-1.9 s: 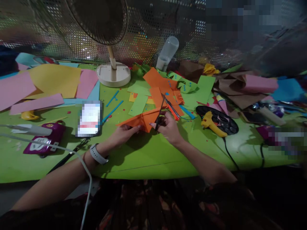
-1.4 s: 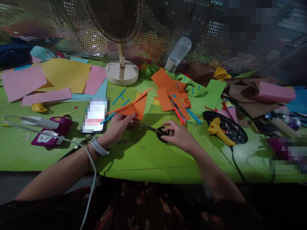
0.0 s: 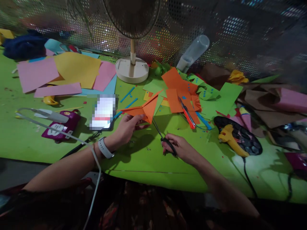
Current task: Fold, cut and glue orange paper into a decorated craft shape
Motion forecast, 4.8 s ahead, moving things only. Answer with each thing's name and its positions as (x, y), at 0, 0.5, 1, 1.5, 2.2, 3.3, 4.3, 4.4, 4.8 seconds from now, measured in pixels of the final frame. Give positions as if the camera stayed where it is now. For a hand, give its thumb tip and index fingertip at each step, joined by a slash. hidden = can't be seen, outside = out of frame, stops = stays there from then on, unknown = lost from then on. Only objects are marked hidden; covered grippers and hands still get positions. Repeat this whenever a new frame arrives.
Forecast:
left hand: (145, 115)/(145, 117) (148, 118)/(150, 120) (149, 119)/(150, 121) stops

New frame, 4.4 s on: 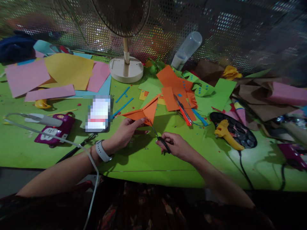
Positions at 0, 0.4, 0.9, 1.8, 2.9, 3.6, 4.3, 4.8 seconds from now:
left hand: (146, 120)/(148, 119) (146, 120)/(148, 120) (146, 119)/(147, 120) (147, 121)/(148, 120) (149, 123)/(147, 126) (149, 124)/(146, 130) (149, 125)/(147, 131) (148, 124)/(147, 128)

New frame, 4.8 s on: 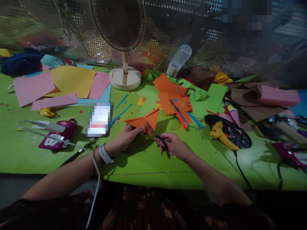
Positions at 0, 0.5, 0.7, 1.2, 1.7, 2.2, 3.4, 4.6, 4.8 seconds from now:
folded orange paper: (145, 121) (145, 121) (149, 125) (152, 141) (150, 141) (149, 141) (149, 139) stops
black-handled scissors: (156, 136) (175, 130) (175, 129) (177, 132) stops
left hand: (146, 128)/(145, 131) (145, 126)/(145, 127) (146, 130)/(147, 131) (153, 145)/(148, 156) (145, 139)/(146, 137) (144, 139)/(144, 139) (143, 148)/(150, 144) (150, 156)/(145, 150) (150, 155)/(153, 144)
right hand: (153, 141)/(159, 145) (172, 134)/(179, 136) (177, 135)/(182, 135) (162, 142)/(159, 143) (158, 145)/(156, 143) (155, 138)/(157, 138) (154, 136)/(158, 139) (159, 137)/(156, 135) (158, 152)/(155, 141)

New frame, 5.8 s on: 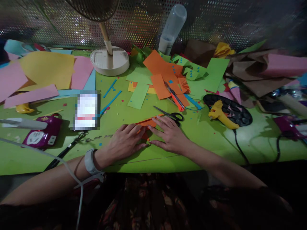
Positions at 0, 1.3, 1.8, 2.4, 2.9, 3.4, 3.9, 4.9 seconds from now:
left hand: (146, 144)/(147, 129) (146, 143)/(147, 130) (146, 143)/(148, 131) (146, 143)/(147, 131) (149, 147)/(141, 138) (148, 145)/(143, 136) (147, 141)/(145, 134) (140, 124)/(133, 131)
right hand: (151, 143)/(149, 127) (151, 143)/(149, 128) (151, 143)/(149, 128) (151, 144)/(148, 127) (156, 124)/(159, 126) (153, 128)/(162, 131) (151, 129)/(160, 131) (151, 130)/(161, 132)

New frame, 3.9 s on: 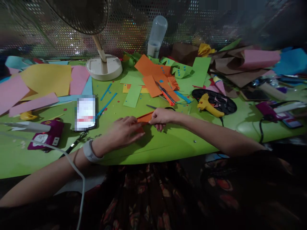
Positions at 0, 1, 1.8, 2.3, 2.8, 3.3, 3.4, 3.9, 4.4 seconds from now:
folded orange paper: (143, 119) (141, 122) (138, 124) (137, 122) (137, 121) stops
left hand: (143, 134)/(141, 128) (135, 120)/(129, 127) (129, 120)/(130, 121) (132, 123)/(133, 120) (135, 127)/(138, 126) (133, 132)/(140, 127) (132, 132)/(141, 127) (130, 131)/(140, 126) (129, 130)/(141, 125)
right hand: (146, 124)/(154, 125) (146, 125)/(155, 126) (144, 127)/(143, 122) (140, 125)/(142, 124) (140, 124)/(142, 124) (140, 124)/(143, 124) (141, 123)/(143, 124) (143, 124)/(141, 124) (143, 122)/(141, 121)

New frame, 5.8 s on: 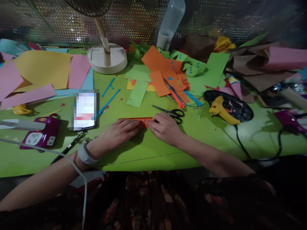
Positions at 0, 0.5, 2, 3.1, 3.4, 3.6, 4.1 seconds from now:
folded orange paper: (145, 122) (143, 122) (142, 122) (139, 121) (141, 114) (144, 109) (143, 112)
left hand: (132, 133)/(145, 127) (134, 134)/(144, 129) (146, 130)/(136, 139) (137, 130)/(131, 141) (138, 110)/(145, 110) (142, 105)/(145, 103) (147, 116)/(149, 111)
right hand: (150, 125)/(146, 125) (148, 127)/(151, 128) (147, 128)/(151, 131) (147, 124)/(151, 123) (147, 119)/(154, 117) (151, 111)/(156, 110) (149, 109)/(149, 104)

